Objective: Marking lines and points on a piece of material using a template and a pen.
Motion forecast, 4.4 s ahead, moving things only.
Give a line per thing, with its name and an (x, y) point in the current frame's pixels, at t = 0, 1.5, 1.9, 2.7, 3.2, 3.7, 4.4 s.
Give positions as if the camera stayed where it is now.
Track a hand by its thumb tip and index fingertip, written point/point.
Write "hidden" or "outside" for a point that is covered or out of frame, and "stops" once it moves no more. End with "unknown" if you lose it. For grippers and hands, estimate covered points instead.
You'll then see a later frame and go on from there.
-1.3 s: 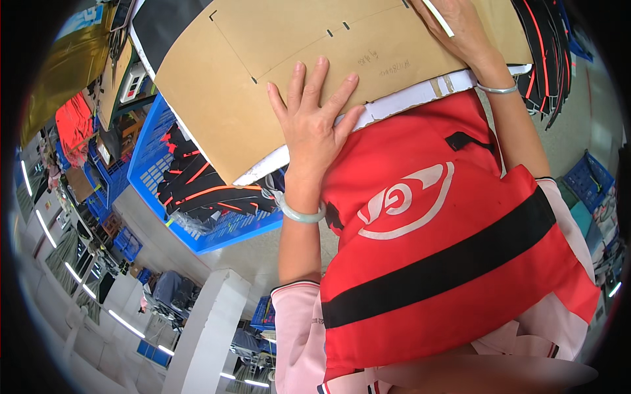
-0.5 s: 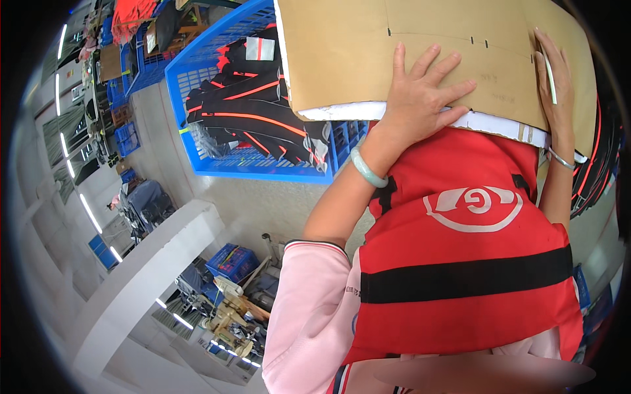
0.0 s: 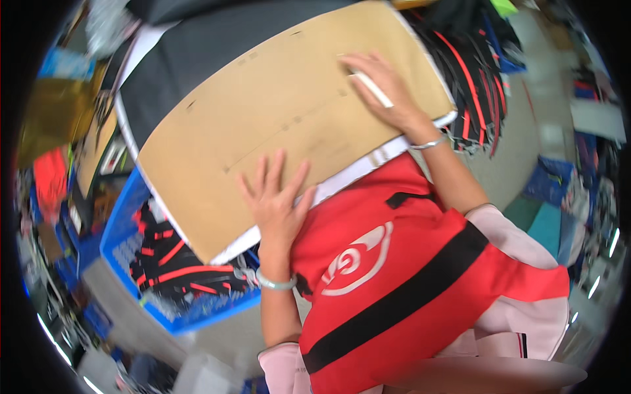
tan cardboard template: (276, 108) (284, 100) (278, 103) (286, 104) (281, 117) stops
white marking pen: (373, 89) (430, 79) (435, 86) (443, 83) (444, 79) (445, 76) (444, 67)
left hand: (314, 190)/(310, 165) (300, 188)/(293, 164) (309, 190)/(303, 168) (316, 184)/(312, 161) (315, 183)/(310, 161) (317, 183)/(312, 158) (319, 181)/(315, 158)
right hand: (355, 78)/(345, 61) (422, 66)/(418, 51) (424, 72)/(421, 54) (429, 66)/(424, 52) unknown

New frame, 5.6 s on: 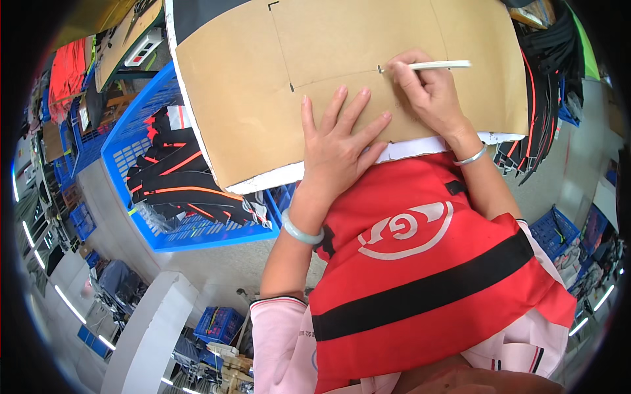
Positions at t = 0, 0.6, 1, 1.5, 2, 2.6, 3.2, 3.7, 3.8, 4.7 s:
white marking pen: (432, 65) (439, 81) (493, 69) (485, 54) outside outside outside outside outside outside
left hand: (380, 145)/(387, 119) (379, 148)/(387, 121) (374, 148)/(382, 123) (374, 147)/(382, 121) (379, 152)/(384, 125) (378, 150)/(382, 124) (382, 151)/(386, 124) (383, 149)/(389, 123) (384, 149)/(390, 123) (393, 147)/(399, 121)
right hand: (396, 67)/(393, 71) (406, 71)/(406, 67) (465, 58)/(459, 61) (459, 51)/(454, 55) outside outside outside outside outside outside

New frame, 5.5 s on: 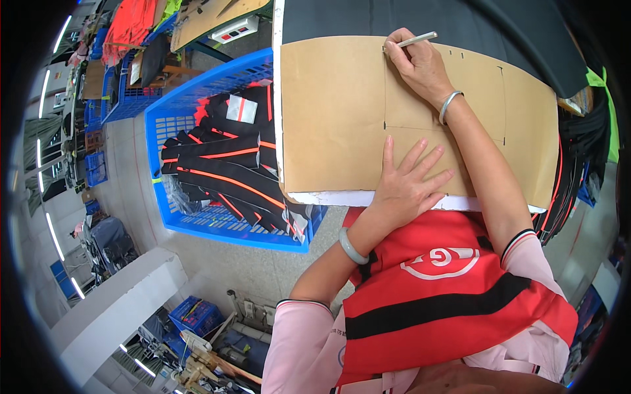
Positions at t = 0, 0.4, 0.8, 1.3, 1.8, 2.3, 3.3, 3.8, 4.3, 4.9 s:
tan cardboard template: (432, 118) (431, 114) (429, 114) (431, 115) (440, 118) (476, 92) (464, 52) outside (413, 104) (418, 121)
white marking pen: (412, 40) (419, 90) (415, 104) (423, 94) (551, 145) (415, 179) (440, 132) hidden hidden (528, 129)
black fabric sheet: (389, 18) (389, 18) (389, 18) (389, 18) (389, 18) (464, 137) (450, 114) (486, 71) outside (520, 8)
left hand: (440, 197)/(451, 175) (439, 194)/(449, 171) (442, 193)/(451, 173) (437, 192)/(446, 170) (436, 189)/(441, 162) (453, 114)/(456, 109) (390, 55)/(383, 48) (198, 60)/(214, 43) (397, 194)/(396, 179) (292, 125)/(265, 114)
right hand: (389, 43)/(391, 45) (392, 98)/(395, 102) (391, 116)/(398, 118) (397, 101)/(394, 110) (537, 137)/(526, 128) (426, 187)/(421, 165) (452, 134)/(449, 125) (519, 24)/(523, 27) unknown

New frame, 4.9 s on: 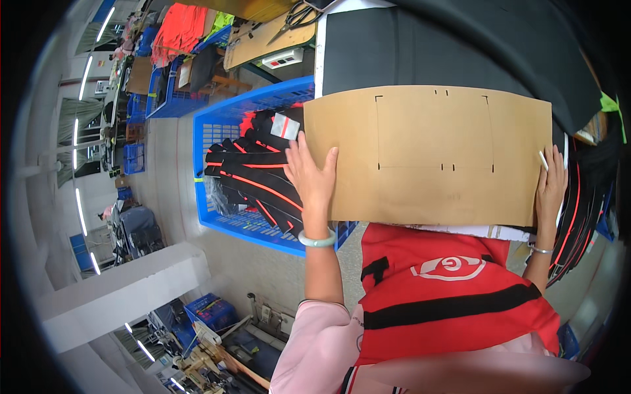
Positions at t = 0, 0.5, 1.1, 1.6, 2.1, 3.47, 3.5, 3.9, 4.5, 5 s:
tan cardboard template: (436, 153) (457, 161) (450, 160) (456, 162) (448, 159) (443, 159) (443, 160) (440, 159) (440, 159) (447, 163)
white marking pen: (543, 161) (559, 176) (552, 175) (559, 177) (555, 167) (457, 197) (458, 198) (455, 197) (456, 193) (462, 196)
left hand: (328, 149)/(305, 137) (346, 151)/(319, 132) (322, 152)/(306, 138) (325, 173)/(303, 155) (328, 173)/(312, 157) (337, 171)/(312, 151) (338, 170)/(313, 150) (324, 180)/(301, 166) (342, 183)/(327, 165) (435, 212)/(445, 189)
right hand: (548, 168)/(548, 148) (560, 184)/(564, 167) (555, 183)/(560, 169) (559, 182)/(564, 169) (556, 172)/(561, 158) (463, 189)/(461, 177) (463, 186)/(465, 180) (465, 197)/(460, 175) (468, 194)/(461, 170) (466, 191)/(469, 182)

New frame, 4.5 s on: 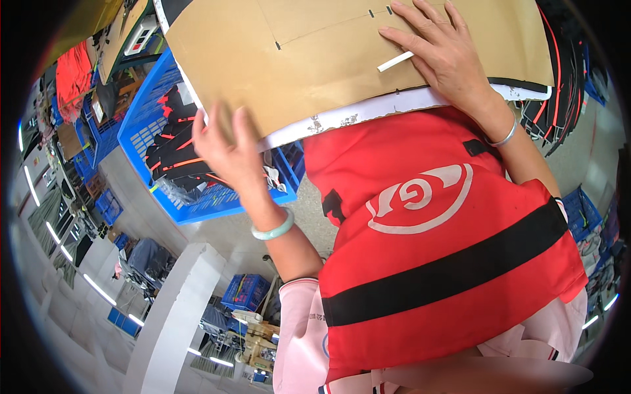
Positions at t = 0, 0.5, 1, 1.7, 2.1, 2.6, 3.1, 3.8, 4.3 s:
white marking pen: (396, 61) (401, 58) (400, 62) (400, 62) (400, 63) (399, 61) (404, 59) (409, 56) (414, 72)
left hand: (244, 112)/(216, 103) (378, 94)/(377, 61) (379, 97)/(378, 67) (377, 98)/(378, 68) (378, 98)/(379, 68) (378, 97)/(377, 64) (380, 95)/(378, 63) (382, 91)/(382, 59) (366, 83)/(362, 54)
right hand: (415, 59)/(389, 30) (406, 51)/(401, 33) (405, 55)/(401, 36) (405, 56)/(400, 37) (405, 57)/(401, 37) (404, 54)/(397, 33) (418, 54)/(393, 27) (419, 50)/(397, 25) (424, 59)/(396, 43)

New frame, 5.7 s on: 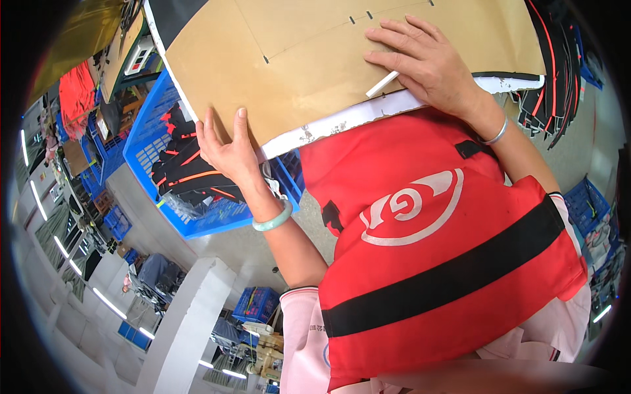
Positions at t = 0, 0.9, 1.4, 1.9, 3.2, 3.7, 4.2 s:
tan cardboard template: (340, 30) (338, 24) (341, 11) (335, 5) (340, 7) (341, 18) (344, 21)
white marking pen: (384, 83) (323, 185) (331, 171) (304, 169) (523, 75) (533, 65) (546, 63)
left hand: (243, 111)/(210, 110) (256, 117)/(212, 106) (257, 109)/(237, 91) (262, 123)/(220, 118) (244, 131)/(209, 128) (237, 133)/(209, 129) (224, 131)/(202, 128)
right hand: (397, 65)/(373, 53) (330, 162)/(308, 157) (340, 150)/(316, 140) (316, 150)/(288, 136) (521, 78)/(524, 56) (530, 67)/(535, 51) (541, 66)/(542, 49)

